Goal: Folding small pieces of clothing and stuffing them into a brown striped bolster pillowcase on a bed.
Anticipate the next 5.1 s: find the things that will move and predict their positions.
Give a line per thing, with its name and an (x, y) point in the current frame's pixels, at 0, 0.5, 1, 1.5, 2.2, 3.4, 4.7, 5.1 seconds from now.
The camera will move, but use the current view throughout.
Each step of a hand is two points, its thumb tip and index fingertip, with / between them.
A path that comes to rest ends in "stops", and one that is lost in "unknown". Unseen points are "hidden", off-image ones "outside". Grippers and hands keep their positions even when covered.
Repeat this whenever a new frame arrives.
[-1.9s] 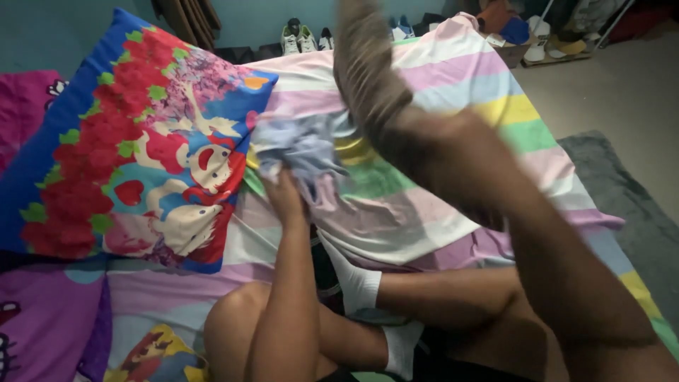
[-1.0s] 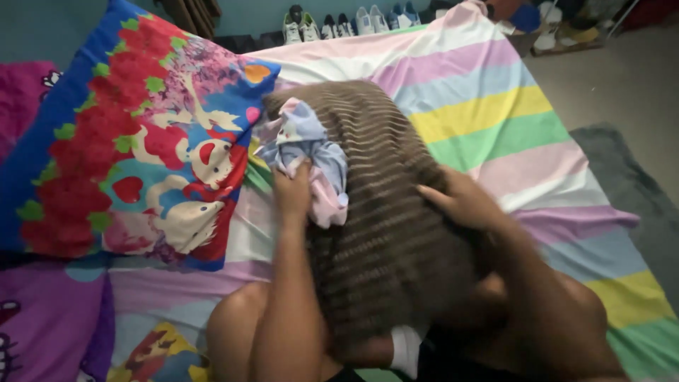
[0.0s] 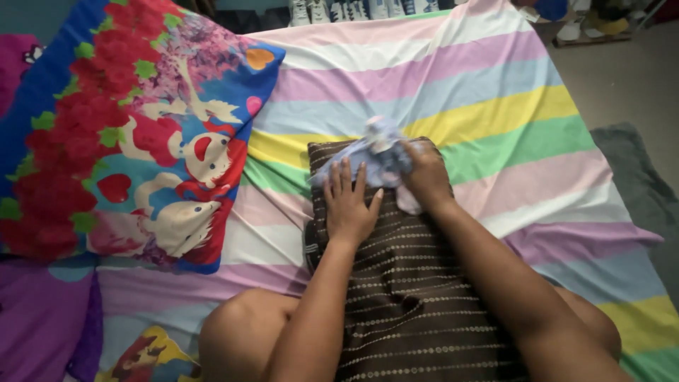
blue and pink pillowcase: (377, 159) (441, 139) (423, 144) (414, 145) (330, 166) (437, 179) (336, 228) (336, 231)
left hand: (384, 192)/(364, 165) (367, 179)/(346, 157) (373, 189)/(355, 165) (335, 167)/(317, 154) (245, 151)/(236, 142) (358, 194)/(327, 171) (329, 166)/(307, 159) (284, 153)/(269, 150)
right hand: (404, 164)/(398, 142) (455, 146)/(467, 121) (418, 166)/(428, 145) (398, 157)/(413, 139) (335, 181)/(336, 148) (437, 203)/(445, 184) (333, 247)/(329, 213) (350, 234)/(339, 211)

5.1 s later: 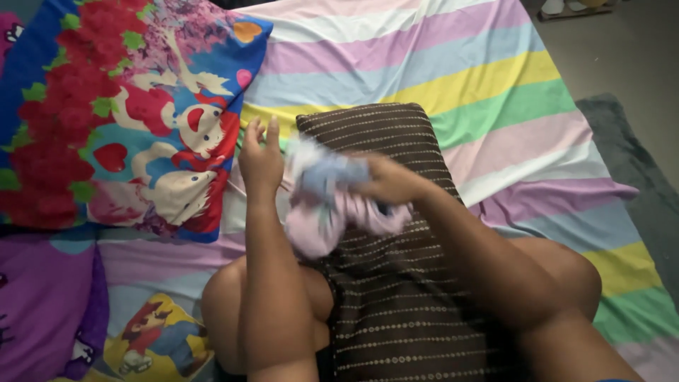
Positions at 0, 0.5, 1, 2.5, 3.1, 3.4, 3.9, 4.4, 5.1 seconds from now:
brown striped pillow: (390, 244) (390, 244) (390, 244) (400, 203) (401, 210) (401, 210) (394, 207) (411, 171) (389, 151)
blue and pink pillowcase: (329, 191) (341, 243) (352, 205) (424, 100) (451, 137) (413, 147) (348, 178) (350, 134) (300, 191)
left hand: (275, 119)/(260, 119) (306, 126)/(291, 125) (359, 155)/(341, 149) (315, 121)/(292, 115) (370, 166)/(349, 142) (417, 152)/(361, 111) (321, 194)/(320, 191) (332, 149)/(327, 106) (288, 184)/(282, 165)
right hand: (343, 192)/(332, 173) (350, 253)/(332, 240) (363, 226)/(358, 196) (450, 103)/(466, 91) (460, 165)/(469, 150) (389, 198)/(383, 156) (418, 175)/(434, 144) (428, 107)/(434, 104) (416, 152)/(438, 116)

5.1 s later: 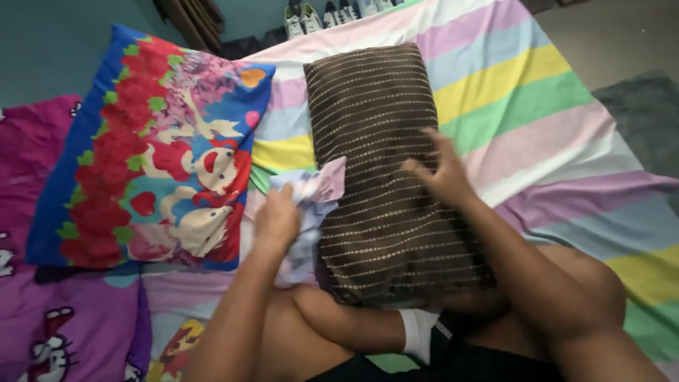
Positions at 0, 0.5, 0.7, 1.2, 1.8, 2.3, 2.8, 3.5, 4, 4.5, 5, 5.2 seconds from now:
brown striped pillow: (384, 175) (384, 175) (384, 175) (384, 175) (384, 195) (383, 281) stops
blue and pink pillowcase: (306, 212) (391, 210) (424, 191) (420, 233) (475, 195) (384, 168) (372, 170) (413, 176) (383, 185) (371, 190) (371, 183) (372, 182)
left hand: (294, 207)/(288, 190) (373, 192)/(360, 177) (369, 200)/(354, 180) (377, 211)/(362, 176) (352, 191)/(346, 188) (381, 164)/(363, 138) (356, 153)/(360, 136) (359, 182)/(342, 136) (383, 186)/(349, 142) (324, 172)/(279, 139) (255, 156)/(249, 151) (270, 166)/(241, 127)
right hand: (405, 166)/(426, 129) (392, 214)/(385, 180) (435, 188)/(437, 156) (419, 248)/(411, 199) (458, 172)/(455, 181) (400, 166)/(406, 154) (393, 166)/(414, 97) (450, 112)/(450, 103) (384, 199)/(405, 105) (400, 165)/(405, 154) (507, 79)/(510, 65) (520, 73)/(532, 68)

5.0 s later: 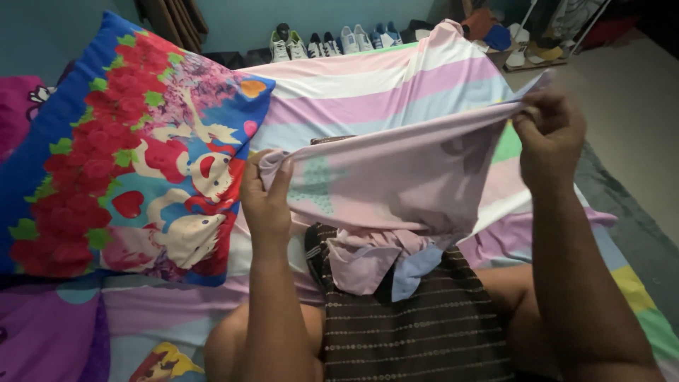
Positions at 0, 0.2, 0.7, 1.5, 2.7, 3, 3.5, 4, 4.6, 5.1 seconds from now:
blue and pink pillowcase: (398, 196) (401, 195) (398, 220) (380, 214) (390, 205) (397, 230) (375, 194) (379, 197) (367, 196) (386, 187)
left hand: (287, 161)/(279, 155) (306, 171)/(281, 130) (376, 222)/(388, 175) (307, 175)/(300, 166) (287, 156)/(285, 162) (262, 189)/(280, 193) (339, 194)/(322, 196) (327, 189)/(312, 186) (318, 214)/(315, 199) (321, 175)/(300, 159)
right hand: (517, 117)/(523, 105) (529, 113)/(540, 110) (418, 221)/(411, 155) (430, 199)/(432, 178) (490, 133)/(486, 135) (534, 159)/(524, 169) (424, 183)/(447, 182) (440, 192)/(440, 172) (436, 189)/(426, 188) (454, 163)/(451, 168)

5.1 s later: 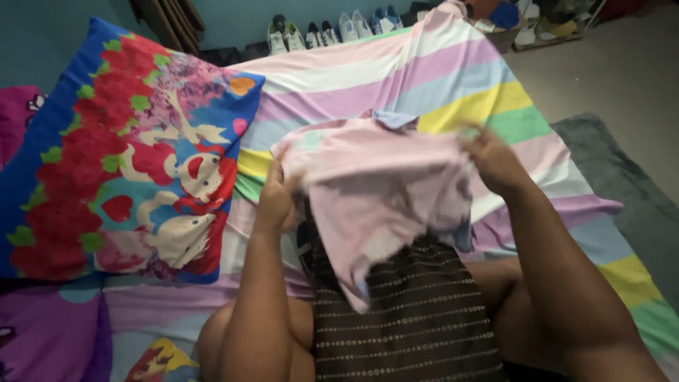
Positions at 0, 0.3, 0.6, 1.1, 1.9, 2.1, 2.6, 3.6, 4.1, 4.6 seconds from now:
blue and pink pillowcase: (377, 186) (370, 183) (375, 183) (375, 200) (382, 139) (383, 179) (390, 184) (385, 208) (403, 210) (373, 139)
left hand: (309, 176)/(289, 160) (337, 194)/(302, 187) (314, 170)/(322, 176) (349, 246)/(320, 250) (311, 183)/(299, 184) (321, 214)/(316, 212) (303, 215)/(305, 210) (318, 257)/(312, 233) (287, 248)/(298, 252) (252, 80)/(228, 70)
right hand: (446, 158)/(445, 163) (425, 193)/(430, 194) (449, 167)/(449, 172) (438, 223)/(450, 196) (444, 175)/(435, 166) (447, 187)/(436, 174) (474, 183)/(464, 174) (453, 252)/(445, 219) (566, 216)/(527, 218) (477, 49)/(452, 55)

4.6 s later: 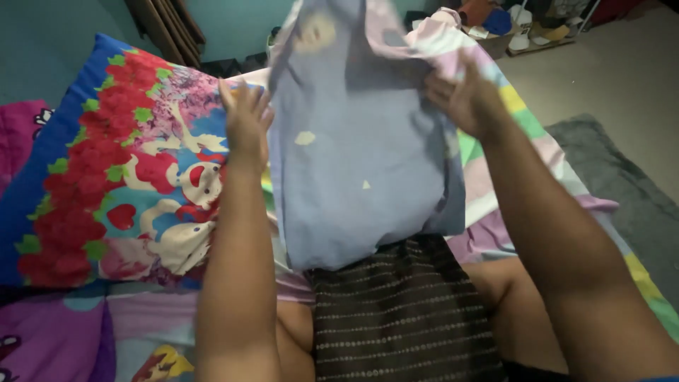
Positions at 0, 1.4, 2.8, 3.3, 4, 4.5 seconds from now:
brown striped pillow: (395, 297) (395, 297) (395, 297) (395, 297) (395, 297) (401, 282)
blue and pink pillowcase: (366, 143) (374, 210) (383, 218) (350, 26) (365, 168) (358, 156)
left hand: (247, 88)/(224, 79) (327, 240)/(305, 229) (303, 225)/(312, 209) (242, 25)/(254, 22) (301, 226)/(286, 218) (294, 176)/(287, 183)
right hand: (463, 54)/(440, 60) (430, 223)/(440, 210) (469, 191)/(445, 179) (452, 47)/(448, 31) (448, 178)/(432, 185) (423, 185)/(417, 188)

